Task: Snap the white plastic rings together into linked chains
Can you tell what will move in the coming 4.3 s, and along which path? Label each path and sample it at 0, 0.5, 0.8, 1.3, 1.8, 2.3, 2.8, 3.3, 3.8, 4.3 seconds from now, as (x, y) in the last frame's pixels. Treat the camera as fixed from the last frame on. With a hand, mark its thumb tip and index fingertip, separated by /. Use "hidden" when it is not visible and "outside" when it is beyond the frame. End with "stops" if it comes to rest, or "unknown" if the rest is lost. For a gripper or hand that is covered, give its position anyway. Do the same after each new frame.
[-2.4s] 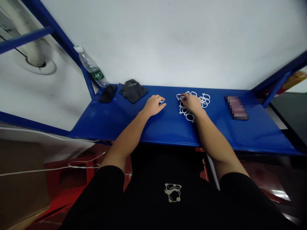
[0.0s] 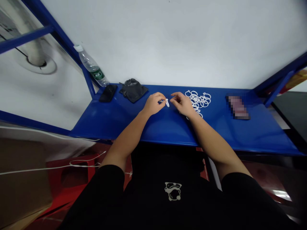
white plastic ring: (179, 98) (179, 99) (174, 99) (170, 102) (167, 99) stops
white plastic ring: hidden hidden hidden hidden hidden (182, 105) (171, 102) (171, 103) (168, 100) (161, 98)
left hand: (164, 100)/(166, 101) (159, 98)/(156, 101) (165, 102)/(165, 101) (167, 103)/(168, 105) (164, 98)/(163, 102) (159, 97)/(160, 97) (168, 103)/(168, 104) (168, 103)/(168, 106) (166, 99)/(167, 100) (160, 97)/(161, 98)
right hand: (171, 100)/(170, 96) (178, 100)/(175, 99) (175, 99)/(171, 98) (169, 102)/(167, 104) (174, 98)/(170, 97) (178, 105)/(176, 104) (170, 101)/(168, 103) (169, 102)/(168, 103) (170, 101)/(166, 99) (176, 105)/(173, 106)

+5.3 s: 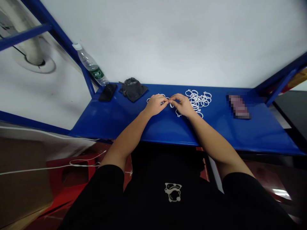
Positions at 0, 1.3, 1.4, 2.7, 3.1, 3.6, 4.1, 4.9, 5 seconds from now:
white plastic ring: (171, 103) (168, 97) stops
white plastic ring: (179, 113) (178, 108) (177, 105) (162, 98) hidden hidden hidden hidden hidden
white plastic ring: hidden hidden hidden hidden (193, 97) (178, 94) (171, 99) stops
left hand: (167, 101)/(167, 103) (166, 105)/(166, 103) (167, 103)/(167, 101) (162, 97)/(163, 97) (161, 98)/(162, 98) (167, 101)/(168, 99) (169, 101)/(169, 102) stops
right hand: (168, 100)/(169, 103) (176, 111)/(173, 111) (175, 105)/(172, 106) (184, 96)/(181, 92) (192, 97)/(190, 92) (179, 92)/(177, 88) (169, 98)/(170, 98) (167, 100)/(170, 101) (168, 100)/(170, 101)

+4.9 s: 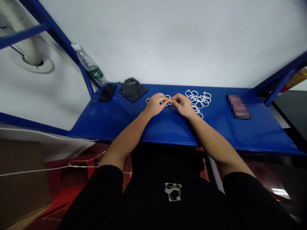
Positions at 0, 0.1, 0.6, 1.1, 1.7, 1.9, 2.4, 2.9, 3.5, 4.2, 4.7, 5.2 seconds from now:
white plastic ring: hidden hidden hidden (190, 100) (171, 104) (171, 103) (169, 103) (165, 100) hidden hidden hidden hidden
white plastic ring: hidden hidden hidden hidden hidden hidden hidden hidden (187, 97) (173, 94) (171, 101) (170, 101)
left hand: (169, 100)/(169, 101) (169, 100)/(169, 102) (164, 97)/(165, 98) (165, 98)/(164, 98) (168, 101)/(169, 101) (169, 101)/(170, 101) (168, 101)/(168, 102) (164, 97)/(164, 100) (165, 98)/(164, 100) (166, 98)/(167, 95) (167, 99)/(168, 99) (167, 100)/(168, 101)
right hand: (168, 101)/(170, 101) (168, 100)/(170, 102) (175, 100)/(172, 96) (188, 102)/(188, 99) (171, 102)/(168, 101) (171, 101)/(169, 99) (171, 102)/(168, 103) (173, 99)/(171, 98) (184, 98)/(186, 94) (175, 99)/(174, 100) (172, 107)/(171, 106) (170, 102)/(170, 103)

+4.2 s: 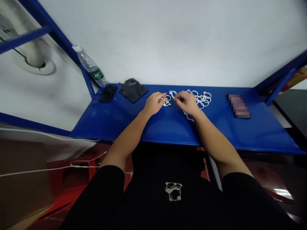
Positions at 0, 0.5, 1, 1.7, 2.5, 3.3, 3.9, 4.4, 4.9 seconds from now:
white plastic ring: (173, 95) (170, 101) (169, 101) (169, 104) (165, 102) hidden hidden hidden hidden
white plastic ring: hidden hidden hidden hidden hidden (180, 103) (170, 103) (169, 103) (163, 105)
left hand: (166, 98)/(167, 95) (166, 100)/(168, 99) (167, 100)/(168, 101) (168, 101)/(168, 103) (161, 95)/(163, 96) (166, 107)/(167, 100) (167, 101)/(168, 102) (167, 102)/(166, 105) (165, 100)/(163, 98)
right hand: (175, 99)/(173, 100) (172, 107)/(171, 107) (169, 102)/(170, 103) (170, 102)/(171, 103) (181, 99)/(182, 91) (178, 102)/(178, 103) (169, 101)/(167, 102) (169, 101)/(166, 103) (182, 96)/(180, 95)

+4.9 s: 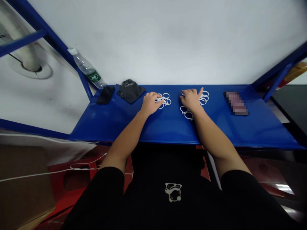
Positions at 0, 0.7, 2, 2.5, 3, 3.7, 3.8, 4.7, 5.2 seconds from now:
white plastic ring: (183, 94) (165, 99) (167, 104) (165, 103) (168, 104) (168, 104) (168, 104) hidden hidden
white plastic ring: hidden hidden hidden hidden hidden (188, 98) (187, 95) (168, 105) (164, 109)
left hand: (163, 100)/(161, 98) (161, 96)/(163, 97) (165, 101)/(166, 102) (165, 101)/(166, 103) (164, 99)/(165, 98) (166, 102)/(166, 102) (166, 102)/(167, 102) (166, 101)/(166, 105) (165, 101)/(165, 102)
right hand: (180, 95)/(178, 94) (167, 101)/(164, 103) (165, 102)/(169, 104) (166, 102)/(168, 107) (171, 99)/(172, 99) (188, 96)/(185, 95) (185, 95)/(182, 93) (167, 100)/(168, 99) (178, 100)/(174, 98)

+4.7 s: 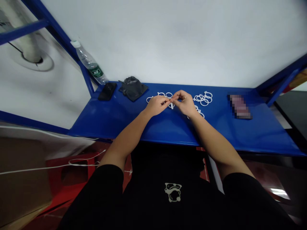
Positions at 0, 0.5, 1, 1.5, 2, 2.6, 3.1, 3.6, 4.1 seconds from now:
white plastic ring: (172, 104) (167, 109) stops
white plastic ring: hidden (178, 101) (174, 98) (171, 103) (172, 102) hidden hidden hidden hidden
white plastic ring: (186, 110) (186, 110) (186, 110) (186, 110) (186, 110) (186, 110) (173, 102) stops
left hand: (169, 101)/(169, 104) (168, 100)/(168, 101) (169, 102)/(170, 101) (169, 102)/(168, 106) (168, 103)/(167, 94) (170, 106)/(166, 92) (170, 101)/(172, 100) (168, 100)/(170, 101) (169, 102)/(170, 103)
right hand: (170, 100)/(171, 99) (181, 100)/(177, 97) (177, 99)/(172, 97) (172, 102)/(171, 104) (178, 99)/(172, 97) (185, 109)/(182, 109) (175, 100)/(174, 101) (171, 101)/(169, 101) (172, 102)/(170, 104)

